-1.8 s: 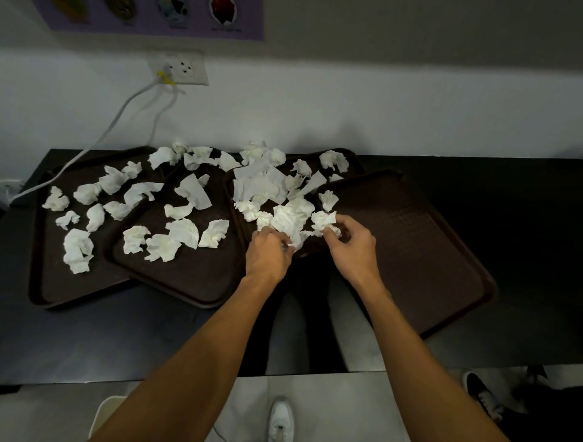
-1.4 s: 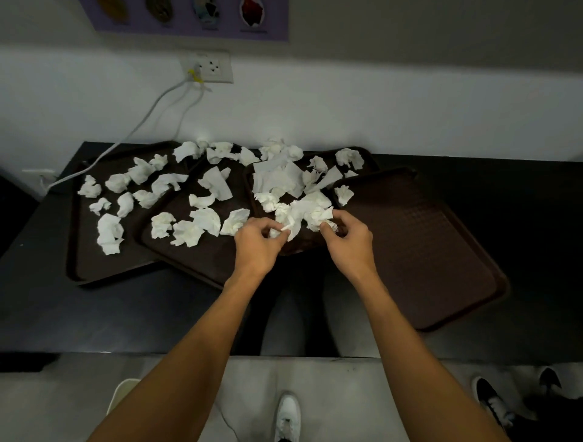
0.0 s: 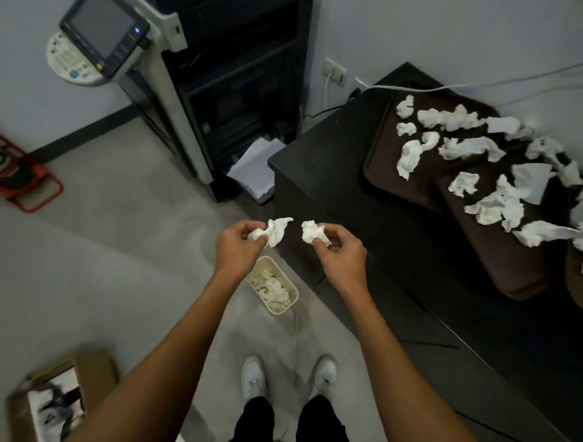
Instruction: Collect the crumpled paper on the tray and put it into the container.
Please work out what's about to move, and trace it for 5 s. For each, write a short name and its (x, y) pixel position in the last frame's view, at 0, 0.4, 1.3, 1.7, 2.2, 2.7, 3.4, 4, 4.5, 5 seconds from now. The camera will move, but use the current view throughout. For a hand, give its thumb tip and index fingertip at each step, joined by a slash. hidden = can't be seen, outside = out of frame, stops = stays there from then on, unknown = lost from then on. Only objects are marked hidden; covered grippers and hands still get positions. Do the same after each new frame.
twisted crumpled white paper: (272, 231) (265, 243) (239, 268) (254, 270) hidden hidden hidden hidden hidden hidden
crumpled white paper ball: (314, 232) (291, 243) hidden hidden hidden hidden hidden hidden hidden hidden
left hand: (266, 237)/(265, 227) (257, 250)/(255, 243) (234, 272)/(233, 270) (250, 272)/(247, 269) (253, 277)/(250, 274) (260, 266)/(255, 260) (364, 223)/(358, 208) outside outside outside
right hand: (316, 241)/(318, 227) (293, 250)/(293, 240) (271, 278)/(274, 267) (282, 287)/(283, 277) (281, 281)/(281, 271) (280, 268)/(282, 253) (390, 231)/(399, 212) outside outside outside

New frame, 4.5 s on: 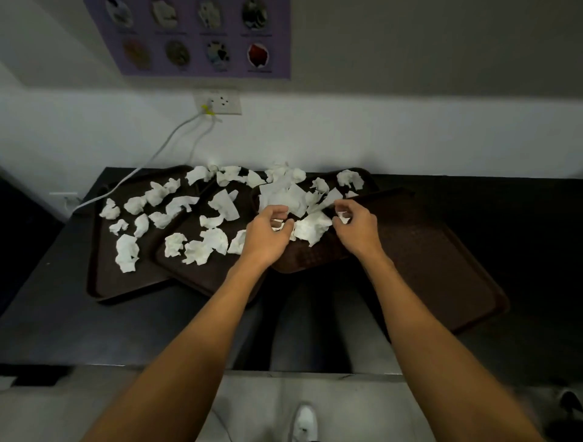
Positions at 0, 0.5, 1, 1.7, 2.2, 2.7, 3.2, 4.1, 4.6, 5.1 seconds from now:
small crumpled white paper: (344, 216) (341, 214) (347, 217) (338, 219) (277, 242) (143, 316) (23, 413) (120, 415) (134, 425) hidden
crumpled white paper ball: (286, 232) (286, 232) (287, 232) (285, 236) (238, 246) (100, 328) outside outside outside hidden
left hand: (291, 219)/(287, 209) (277, 228)/(279, 217) (284, 237)/(289, 219) (281, 244)/(286, 227) (234, 257)/(232, 237) (91, 346)/(82, 326) outside outside outside (142, 437)/(134, 428)
right hand: (336, 220)/(335, 205) (345, 219)/(341, 215) (347, 219)/(346, 213) (331, 223)/(330, 214) (276, 243)/(277, 234) (144, 320)/(144, 310) (27, 416)/(22, 405) (121, 420)/(118, 413) (141, 426)/(136, 416) (166, 408)/(163, 399)

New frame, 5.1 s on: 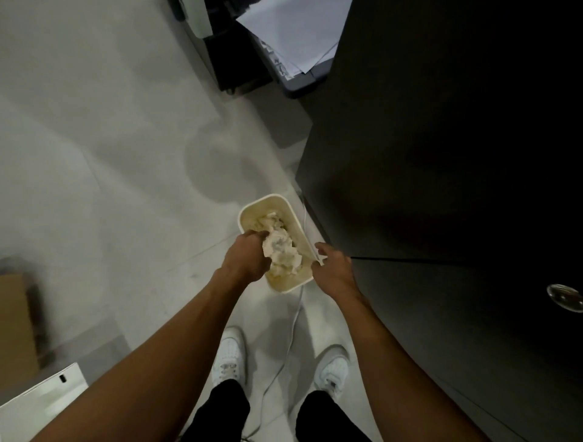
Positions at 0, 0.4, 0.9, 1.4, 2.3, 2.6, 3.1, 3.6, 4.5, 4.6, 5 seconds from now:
left hand: (272, 259)/(269, 236) (264, 260)/(262, 242) (325, 185)/(338, 131) unknown
right hand: (316, 263)/(317, 245) (320, 264)/(321, 239) (487, 250)/(466, 175) unknown

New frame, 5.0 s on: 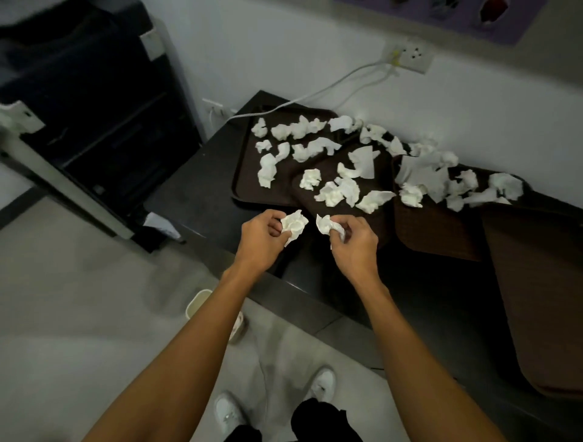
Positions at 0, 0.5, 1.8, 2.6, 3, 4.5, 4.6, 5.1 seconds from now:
large crumpled white paper: (329, 226) (219, 257) (216, 321) hidden hidden hidden hidden hidden
crumpled white paper piece: (293, 224) (177, 265) (183, 319) hidden hidden hidden hidden hidden
left hand: (290, 234)/(286, 219) (172, 275)/(168, 261) (183, 324)/(178, 321) (200, 324)/(194, 316) (190, 327)/(189, 322) (331, 208)/(335, 196) (355, 202)/(359, 192) (417, 195)/(420, 185)
right hand: (334, 232)/(333, 221) (221, 262)/(218, 252) (215, 325)/(215, 317) (230, 318)/(229, 304) (221, 312)/(221, 299) (360, 221)/(366, 199) (384, 218)/(391, 197) (457, 208)/(465, 192)

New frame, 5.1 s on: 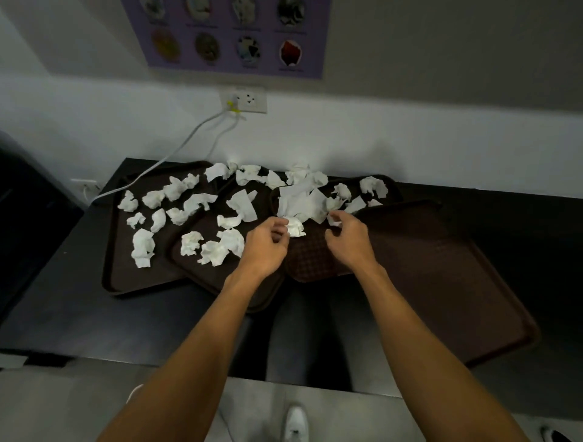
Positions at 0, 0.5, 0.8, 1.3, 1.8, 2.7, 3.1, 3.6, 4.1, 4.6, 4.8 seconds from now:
small white paper wad: (333, 220) (333, 217) (332, 223) (341, 230) (335, 235) (147, 323) (49, 412) (76, 414) (114, 403) hidden hidden
crumpled white paper wad: (295, 227) (295, 227) (295, 227) (300, 229) (297, 232) (108, 335) (10, 436) outside outside outside (118, 426)
left hand: (286, 234)/(287, 223) (287, 232)/(288, 222) (289, 232)/(290, 222) (300, 236)/(298, 218) (299, 237)/(297, 225) (104, 340)/(100, 328) (4, 441)/(0, 429) outside (83, 440)/(80, 438) (108, 438)/(106, 436) (119, 425)/(116, 422)
right hand: (329, 231)/(332, 213) (330, 228)/(333, 216) (333, 231)/(334, 219) (338, 236)/(344, 219) (332, 239)/(334, 228) (148, 325)/(149, 321) (53, 419)/(47, 409) (81, 419)/(78, 411) (116, 405)/(112, 402) (164, 410)/(163, 397) (173, 409)/(170, 399)

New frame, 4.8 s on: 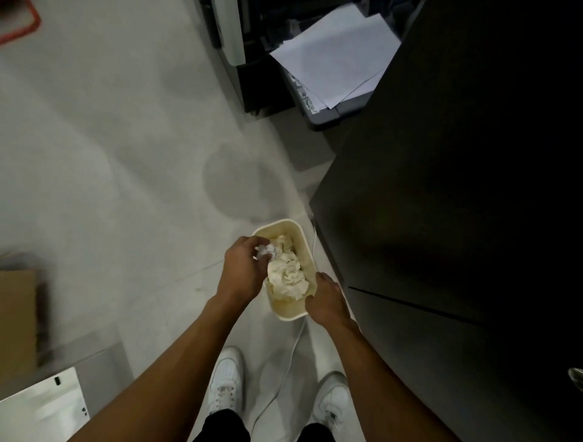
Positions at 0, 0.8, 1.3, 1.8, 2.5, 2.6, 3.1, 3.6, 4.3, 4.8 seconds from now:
left hand: (269, 253)/(268, 244) (268, 276)/(270, 259) (433, 210)/(405, 125) unknown
right hand: (313, 299)/(314, 279) (320, 300)/(323, 270) (582, 318)/outside unknown

